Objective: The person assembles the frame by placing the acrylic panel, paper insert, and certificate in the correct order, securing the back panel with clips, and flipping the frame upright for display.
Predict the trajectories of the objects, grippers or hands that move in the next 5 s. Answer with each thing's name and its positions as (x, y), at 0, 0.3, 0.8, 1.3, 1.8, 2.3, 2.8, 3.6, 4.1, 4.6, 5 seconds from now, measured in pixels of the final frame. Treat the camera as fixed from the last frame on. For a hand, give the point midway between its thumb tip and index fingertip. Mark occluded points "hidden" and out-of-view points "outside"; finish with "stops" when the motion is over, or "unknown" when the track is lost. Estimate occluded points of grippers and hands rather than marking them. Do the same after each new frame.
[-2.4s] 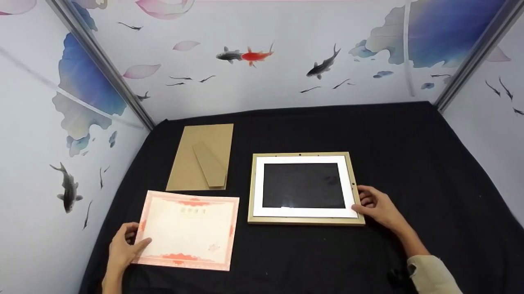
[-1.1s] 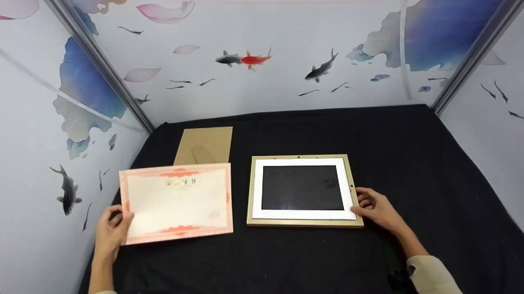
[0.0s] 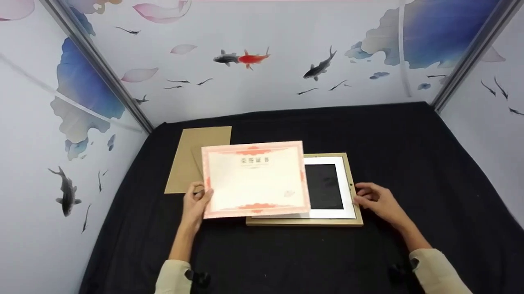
red-bordered certificate with white back: (255, 179) (273, 175) (292, 175) (300, 175) (310, 166) (311, 164) (313, 159) (312, 150) (307, 162) (277, 153) (266, 131)
left hand: (214, 189) (232, 184) (250, 183) (252, 183) (274, 191) (274, 189) (273, 187) (266, 174) (257, 167) (254, 169) (253, 171)
right hand: (357, 191) (353, 178) (343, 172) (349, 170) (359, 165) (360, 164) (362, 162) (382, 157) (384, 166) (378, 170) (375, 171)

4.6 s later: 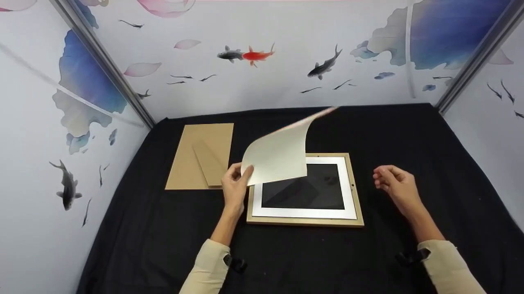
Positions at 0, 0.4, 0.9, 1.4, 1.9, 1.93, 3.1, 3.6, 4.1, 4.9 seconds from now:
red-bordered certificate with white back: (280, 152) (269, 129) (265, 130) (270, 133) (281, 131) (281, 131) (303, 128) (317, 151) (319, 181) (309, 189)
left hand: (256, 167) (255, 169) (255, 171) (264, 175) (277, 175) (279, 175) (276, 179) (237, 175) (256, 178) (263, 185)
right hand: (381, 171) (378, 172) (375, 173) (358, 174) (337, 169) (336, 169) (337, 161) (356, 166) (362, 177) (353, 179)

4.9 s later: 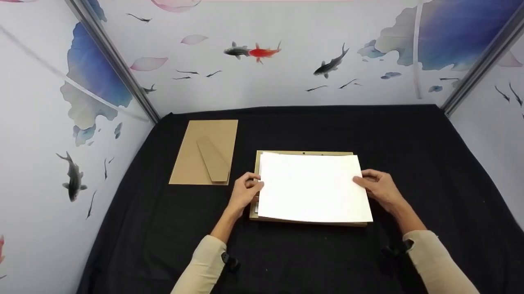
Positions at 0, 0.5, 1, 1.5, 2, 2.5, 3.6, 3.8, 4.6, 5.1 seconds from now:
light wooden picture frame: (255, 204) (255, 204) (255, 204) (255, 204) (255, 204) (255, 204) (307, 186) stops
left hand: (267, 182) (266, 184) (264, 178) (262, 180) (260, 191) (260, 190) (261, 194) (261, 195) (223, 176) (215, 178)
right hand: (356, 178) (356, 178) (354, 175) (356, 176) (358, 187) (359, 185) (356, 194) stops

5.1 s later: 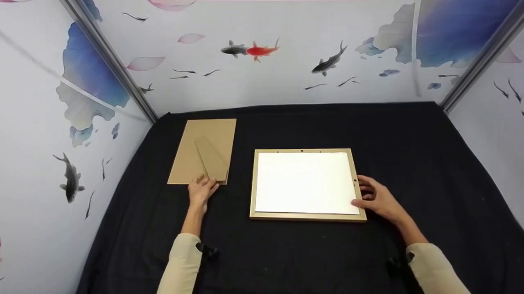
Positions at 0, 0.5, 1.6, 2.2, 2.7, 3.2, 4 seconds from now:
brown back panel with stand: (204, 151) (204, 151) (190, 109) (198, 102) (212, 100) (244, 97) (281, 109)
left hand: (214, 178) (217, 176) (206, 165) (207, 163) (215, 162) (236, 162) (260, 170)
right hand: (357, 189) (357, 189) (357, 189) (357, 189) (357, 188) (357, 188) (371, 164)

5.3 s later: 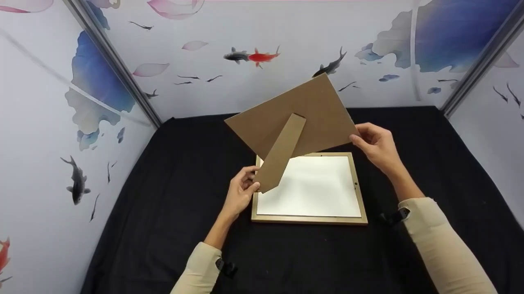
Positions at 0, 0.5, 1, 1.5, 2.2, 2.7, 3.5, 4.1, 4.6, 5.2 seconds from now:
brown back panel with stand: (295, 122) (304, 128) (311, 141) (316, 154) (315, 167) (312, 177) (308, 185) stops
left hand: (265, 178) (263, 175) (267, 176) (270, 182) (269, 190) (267, 194) (262, 199) stops
right hand: (353, 137) (358, 151) (363, 162) (368, 176) (365, 192) (361, 197) (357, 210) (359, 207) (361, 206) (360, 201)

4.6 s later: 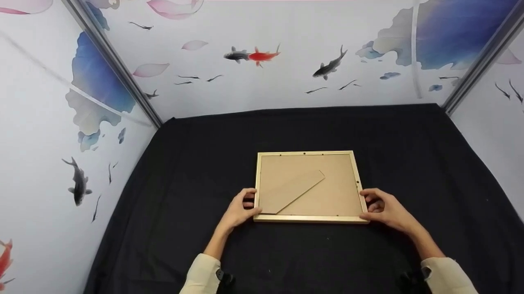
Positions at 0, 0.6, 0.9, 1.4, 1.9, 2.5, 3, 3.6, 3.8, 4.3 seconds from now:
right hand: (363, 205) (362, 199) (361, 195) stops

